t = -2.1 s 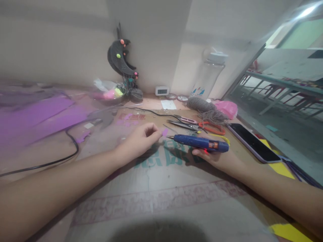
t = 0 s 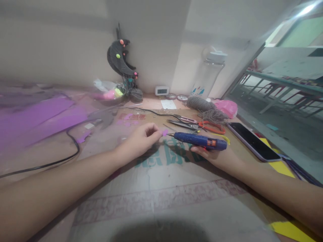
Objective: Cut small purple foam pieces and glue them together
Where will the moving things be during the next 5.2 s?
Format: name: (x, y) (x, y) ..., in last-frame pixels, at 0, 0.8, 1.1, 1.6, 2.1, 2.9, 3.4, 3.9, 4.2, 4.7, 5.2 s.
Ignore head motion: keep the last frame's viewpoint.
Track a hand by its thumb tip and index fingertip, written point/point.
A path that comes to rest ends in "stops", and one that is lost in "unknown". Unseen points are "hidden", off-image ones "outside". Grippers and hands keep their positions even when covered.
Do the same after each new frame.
blue hot glue gun: (200, 141) (214, 121) (193, 93) (178, 99) stops
small purple foam piece: (165, 133) (165, 132) (165, 133) (165, 133) (164, 131) (166, 135) (169, 143) (168, 143) (169, 144) stops
short gray yarn strand: (170, 128) (170, 128) (170, 128) (170, 128) (170, 128) (172, 135) (171, 136) (170, 135) (170, 136) (170, 136) (170, 138)
left hand: (164, 133)/(157, 139) (163, 132)/(157, 138) (163, 132)/(158, 138) (162, 132)/(158, 139) (162, 131)/(158, 138) (165, 132)/(160, 141) (167, 141)/(164, 148) (168, 140)/(164, 148) (167, 143)/(164, 151) (167, 144)/(164, 151) (169, 144)/(165, 151)
right hand: (188, 145)/(198, 149) (203, 127)/(200, 135) (190, 100)/(190, 101) (179, 103)/(180, 102) (176, 130)/(178, 126) (178, 131)/(175, 136) (177, 131)/(174, 136) (176, 130)/(173, 135) (176, 132)/(172, 136) (173, 135)/(166, 127) (170, 140)/(167, 138)

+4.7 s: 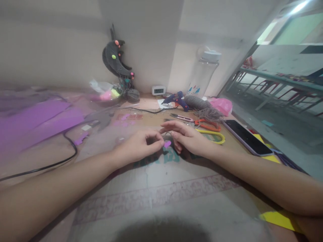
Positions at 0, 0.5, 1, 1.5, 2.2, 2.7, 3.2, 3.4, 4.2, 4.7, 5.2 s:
small purple foam piece: (167, 144) (168, 144) (162, 134) (163, 138) (164, 137) (164, 139) (165, 141) (166, 140) (167, 135) stops
left hand: (163, 143)/(161, 150) (166, 142)/(162, 150) (158, 133)/(156, 139) (160, 135)/(159, 141) (160, 136)/(158, 141) (161, 138)/(158, 143) (163, 140)/(160, 144) (166, 140)/(161, 145) (165, 143)/(162, 139) (163, 141)/(162, 140) (165, 143)/(162, 137)
right hand: (170, 133)/(163, 126) (167, 139)/(164, 137) (171, 131)/(171, 136) (167, 136)/(170, 140) (167, 136)/(170, 141) (167, 137)/(169, 141) (166, 136)/(169, 141) stops

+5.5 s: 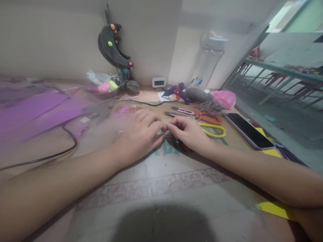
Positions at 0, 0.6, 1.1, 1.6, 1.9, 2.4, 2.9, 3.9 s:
small purple foam piece: (166, 127) (166, 125) (166, 124) (166, 124) (166, 126) (166, 125) (174, 117) (168, 124)
left hand: (163, 134)/(162, 130) (163, 132)/(161, 133) (159, 133)/(162, 127) (156, 118)/(148, 121) (152, 113)/(149, 118) (153, 108)/(150, 118) (148, 108)/(144, 118) (162, 128)/(160, 129)
right hand: (167, 126)/(170, 131) (167, 126)/(169, 132) (167, 123)/(170, 130) (167, 123)/(171, 129) (167, 124)/(172, 131) (168, 124)/(171, 130) (176, 116)/(178, 123) (171, 122)/(175, 129)

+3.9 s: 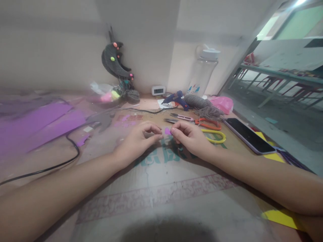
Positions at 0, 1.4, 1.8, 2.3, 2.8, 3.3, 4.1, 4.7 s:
small purple foam piece: (168, 131) (166, 133) (165, 138) (161, 130) (162, 131) (163, 134) stops
left hand: (162, 135)/(160, 137) (154, 127)/(156, 120) (163, 135)/(161, 141) (158, 130)/(156, 137) (160, 131)/(157, 137) (160, 132)/(158, 138) (162, 134)/(160, 141) (164, 139)/(161, 142)
right hand: (170, 129)/(175, 136) (168, 132)/(172, 137) (167, 135)/(171, 141) (168, 138)/(170, 142) (166, 151)/(168, 158) (167, 137)/(169, 141) stops

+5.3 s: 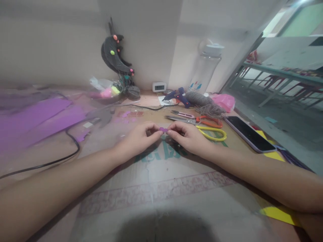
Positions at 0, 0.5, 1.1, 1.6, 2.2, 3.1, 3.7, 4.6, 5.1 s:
blue hot glue gun: (177, 95) (177, 95) (177, 95) (177, 95) (177, 95) (177, 95) (176, 96) (196, 122) (190, 130)
small purple foam piece: (164, 130) (164, 131) (164, 132) (163, 130) (164, 131) (160, 124) (158, 121) stops
short gray yarn strand: hidden hidden hidden hidden hidden (174, 126) (166, 129) (165, 128) hidden
left hand: (162, 133)/(160, 138) (163, 134)/(162, 139) (167, 137)/(163, 137) (163, 132)/(160, 137) (162, 131)/(161, 137) (161, 124)/(158, 131) (158, 120)/(155, 129) (157, 120)/(154, 130) (156, 122)/(154, 133)
right hand: (168, 132)/(169, 135) (168, 131)/(169, 134) (168, 132)/(169, 134) (168, 133)/(168, 134) (169, 132)/(169, 135) (185, 109)/(182, 109) (178, 104)/(178, 99) (185, 127)/(189, 129) (180, 136)/(188, 136)

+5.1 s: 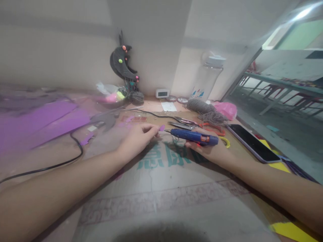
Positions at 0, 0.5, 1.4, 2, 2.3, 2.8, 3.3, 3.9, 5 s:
blue hot glue gun: (194, 137) (192, 138) (192, 138) (192, 138) (193, 137) (204, 120) (181, 99) (179, 102) (179, 102)
right hand: (184, 143)/(191, 143) (183, 143)/(192, 143) (183, 143)/(192, 144) (183, 142)/(192, 143) (184, 142)/(192, 143) (194, 125)/(196, 133) (180, 104)/(181, 103) (172, 122)/(174, 111) (205, 122)/(205, 124)

